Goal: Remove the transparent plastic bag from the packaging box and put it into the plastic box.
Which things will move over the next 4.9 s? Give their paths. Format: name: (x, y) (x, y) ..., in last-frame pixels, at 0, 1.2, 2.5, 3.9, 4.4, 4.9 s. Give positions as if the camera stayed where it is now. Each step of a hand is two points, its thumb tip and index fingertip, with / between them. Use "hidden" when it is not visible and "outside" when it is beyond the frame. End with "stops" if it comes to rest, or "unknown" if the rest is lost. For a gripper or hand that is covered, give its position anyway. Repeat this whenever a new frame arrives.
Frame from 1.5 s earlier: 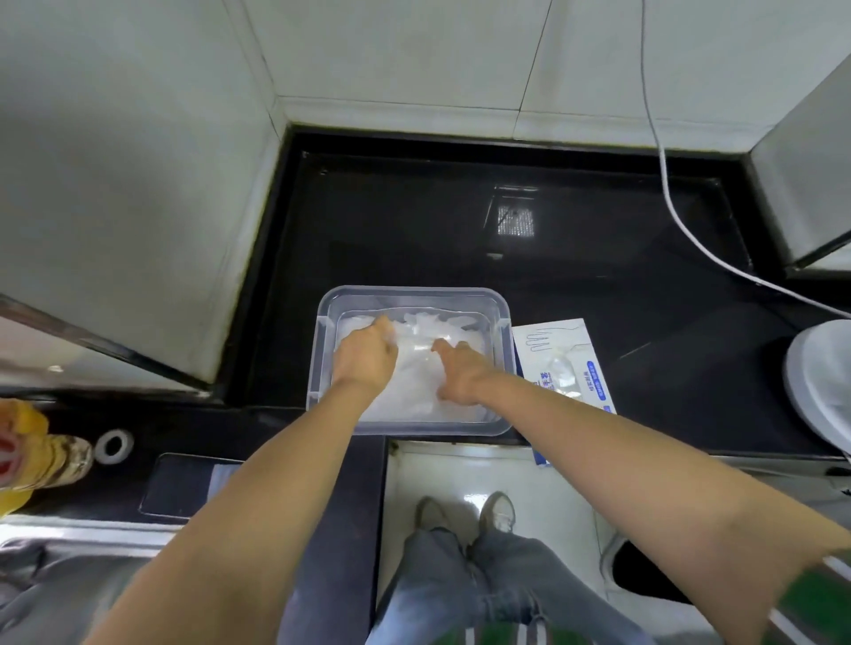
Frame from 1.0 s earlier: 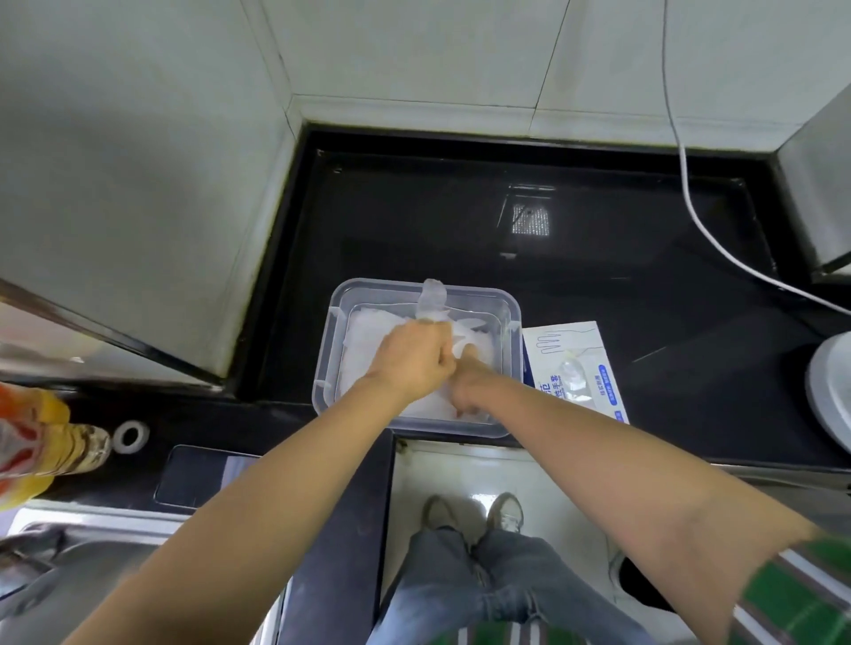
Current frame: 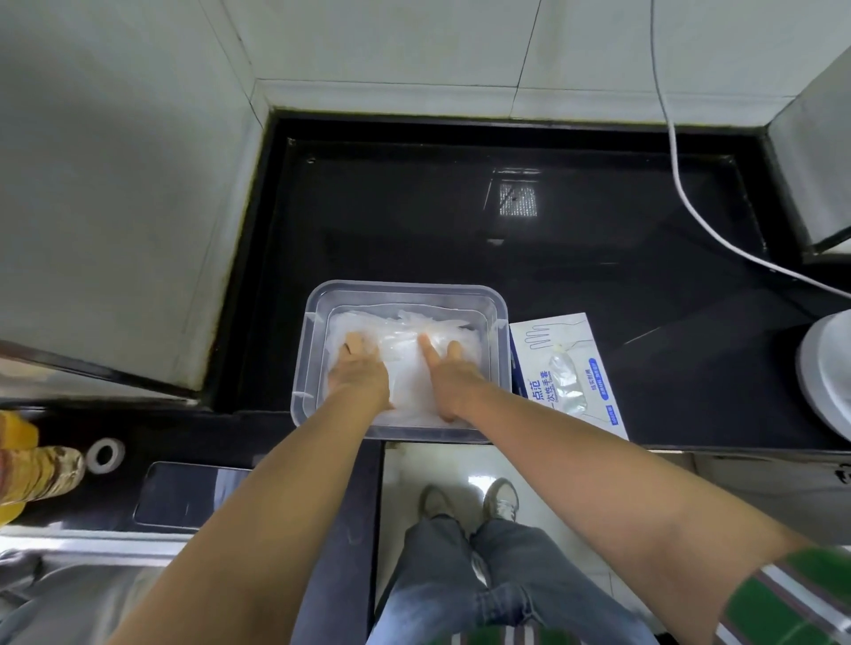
white and blue glove packaging box: (566, 376) (559, 387) (546, 393) (552, 386) stops
transparent plastic glove: hidden hidden (564, 356) (538, 289) (458, 302) (421, 351)
left hand: (391, 403)/(363, 332) (565, 410)/(549, 374) (565, 430)/(542, 375) (496, 298)/(503, 303) (414, 297)/(426, 307) (351, 288)/(358, 301)
right hand: (453, 407)/(423, 332) (580, 387)/(586, 394) (568, 383)/(576, 391) (521, 325)/(547, 290) (521, 280)/(517, 274) (460, 305)/(474, 332)

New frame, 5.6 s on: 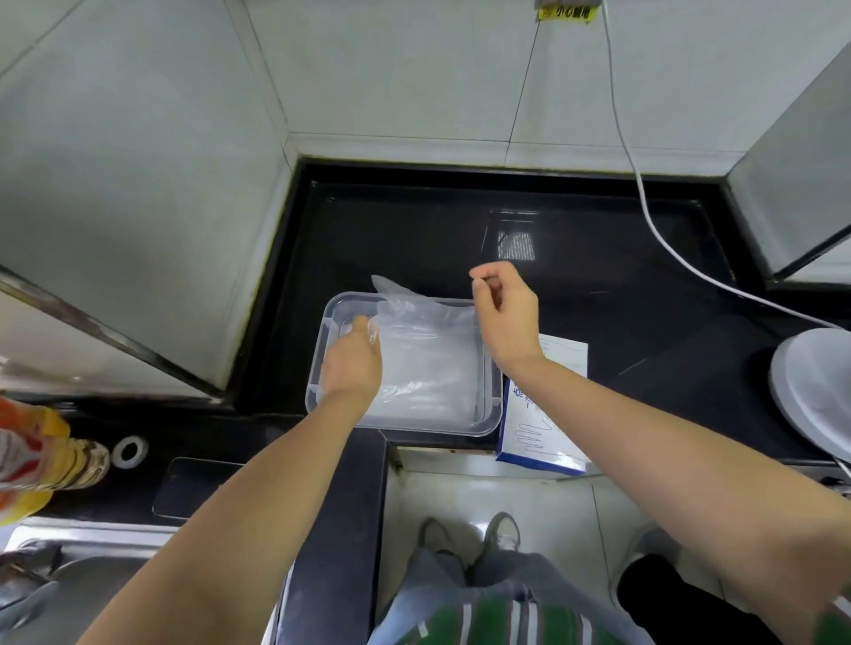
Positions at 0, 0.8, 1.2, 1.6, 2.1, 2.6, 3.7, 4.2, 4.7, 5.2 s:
transparent plastic glove: (423, 348) (407, 368) (413, 374) (418, 372) (420, 374) hidden hidden hidden hidden hidden
transparent plastic glove: hidden hidden hidden hidden hidden hidden (551, 390) (564, 366) (564, 313) (507, 329)
left hand: (368, 328)/(361, 318) (424, 342)/(433, 326) (397, 412)/(384, 346) (391, 382)/(395, 341) (403, 349)/(394, 347) (549, 348)/(545, 339) (547, 434)/(532, 382) (551, 432)/(536, 378) (552, 374)/(556, 360) (495, 326)/(492, 322)
right hand: (482, 283)/(474, 277) (440, 416)/(431, 391) (449, 396)/(442, 347) unknown

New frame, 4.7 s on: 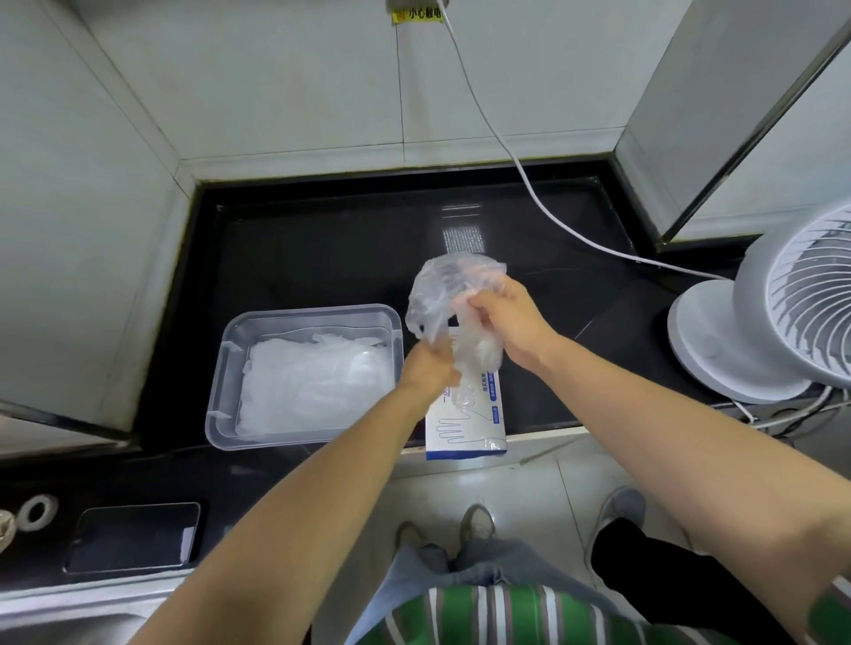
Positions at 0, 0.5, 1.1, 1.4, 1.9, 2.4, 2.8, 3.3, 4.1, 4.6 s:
transparent plastic glove: (452, 303) (398, 326) (373, 355) (360, 339) (328, 357) (331, 370) (331, 374) stops
left hand: (454, 363)/(458, 349) (387, 325)/(385, 321) (352, 316)/(344, 336) (325, 330)/(323, 332) (291, 329)/(297, 338) (312, 341)/(294, 330) (318, 347)/(290, 329) (305, 370)/(285, 339) (289, 365)/(294, 329) (298, 356)/(293, 326)
right hand: (471, 304)/(457, 292) (401, 326)/(429, 268) (401, 311)/(383, 288) (391, 302)/(378, 274) (350, 327)/(342, 316) (354, 351)/(341, 338) (356, 361)/(343, 330) (355, 364)/(338, 348) (364, 378)/(359, 342) (344, 416)/(336, 364)

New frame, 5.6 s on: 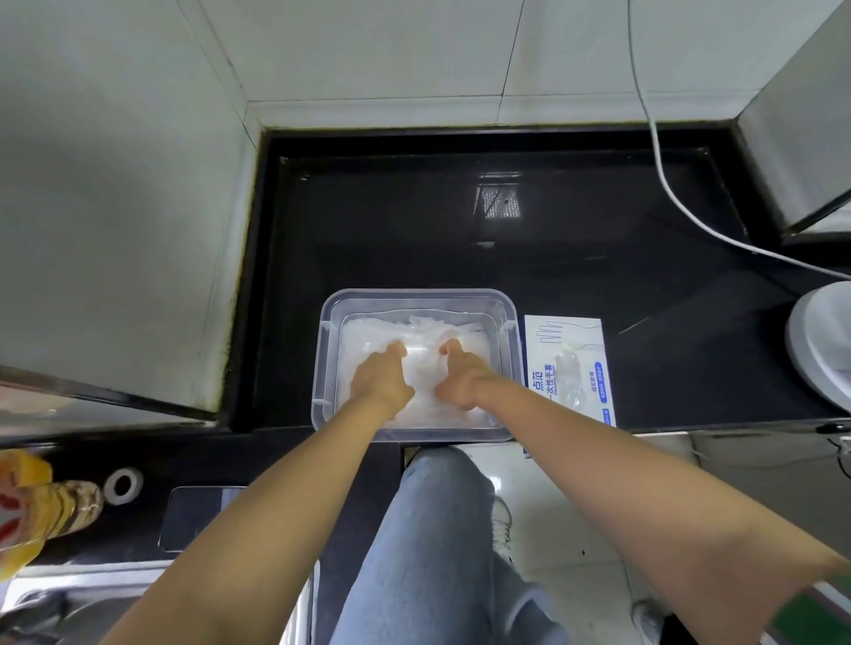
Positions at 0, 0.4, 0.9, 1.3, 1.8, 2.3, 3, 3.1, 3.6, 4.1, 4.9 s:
white and blue glove packaging box: (568, 372) (568, 372) (568, 372) (568, 372) (567, 395) (564, 389) stops
transparent plastic glove: hidden hidden hidden hidden (570, 377) (582, 378) (592, 364) (599, 358) (590, 323) (568, 329) (466, 356)
left hand: (406, 386)/(400, 345) (412, 382)/(400, 347) (462, 328)/(458, 334) (563, 360)/(568, 356) (577, 416)/(557, 374) (574, 415)/(555, 369) (576, 415)/(555, 363) (575, 415)/(555, 363) (569, 402)/(556, 372) (570, 317)/(568, 312) (444, 331)/(432, 327)
right hand: (445, 389)/(445, 342) (438, 385)/(450, 343) (514, 307)/(499, 314) (579, 384)/(567, 364) (582, 380)/(575, 388) (577, 368)/(574, 373) (583, 354)/(587, 365) (595, 331)/(596, 347) (613, 277)/(598, 291) (590, 330)/(569, 311) (491, 321)/(494, 330)

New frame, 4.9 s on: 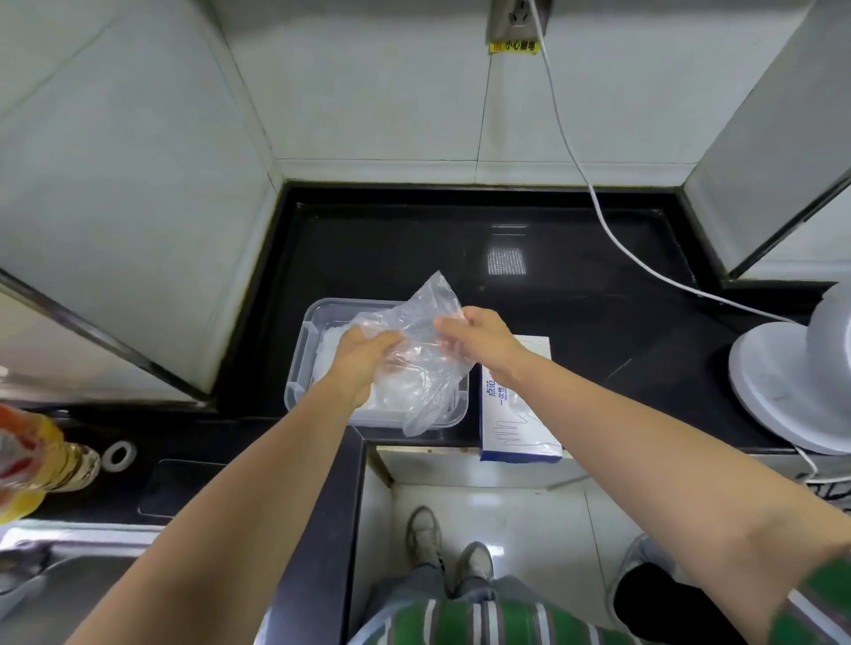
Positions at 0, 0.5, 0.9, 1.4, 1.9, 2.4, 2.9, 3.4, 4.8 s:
transparent plastic glove: (416, 352) (398, 358) (393, 368) (390, 374) (391, 374) (389, 373) hidden hidden hidden
left hand: (401, 331)/(394, 330) (363, 322)/(363, 334) (356, 329)/(350, 329) (375, 348)/(363, 321) (385, 389)/(379, 348) (370, 373)/(373, 360) (439, 331)/(439, 338) (459, 353)/(444, 341) (518, 415)/(515, 376)
right hand: (437, 323)/(440, 331) (429, 316)/(429, 327) (439, 295)/(433, 288) (407, 384)/(400, 350) (416, 399)/(403, 351) (407, 372)/(406, 347) (508, 356)/(505, 365) (522, 404)/(517, 396) (513, 381)/(517, 390)

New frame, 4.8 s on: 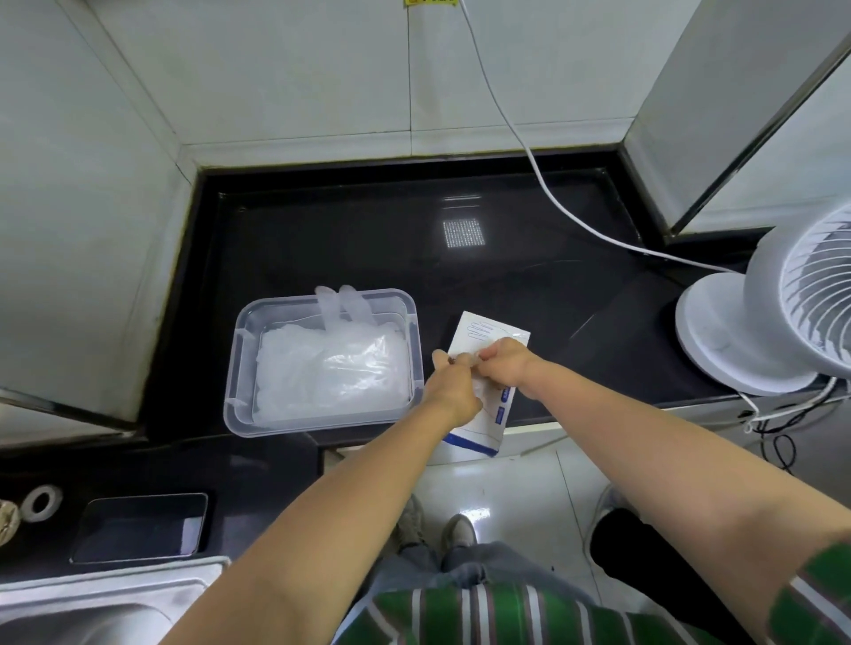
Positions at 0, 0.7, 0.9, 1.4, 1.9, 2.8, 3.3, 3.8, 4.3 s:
transparent plastic glove: hidden (490, 348) (503, 347) (498, 311) (456, 322) (347, 302) (336, 337) (329, 346) (340, 347)
left hand: (475, 399)/(470, 358) (484, 405)/(469, 356) (484, 407)/(470, 355) (479, 373)/(472, 358) (451, 309)/(446, 317) (306, 290)/(328, 327) (307, 340)/(308, 341) (319, 354)/(300, 347) (342, 342)/(344, 337)
right hand: (467, 364)/(473, 373) (483, 330)/(488, 338) (499, 318)/(496, 323) (533, 270)/(508, 276) (485, 281)/(460, 279) (392, 317)/(399, 306) (377, 318)/(380, 305) (348, 329)/(336, 325) (365, 399)/(357, 369)

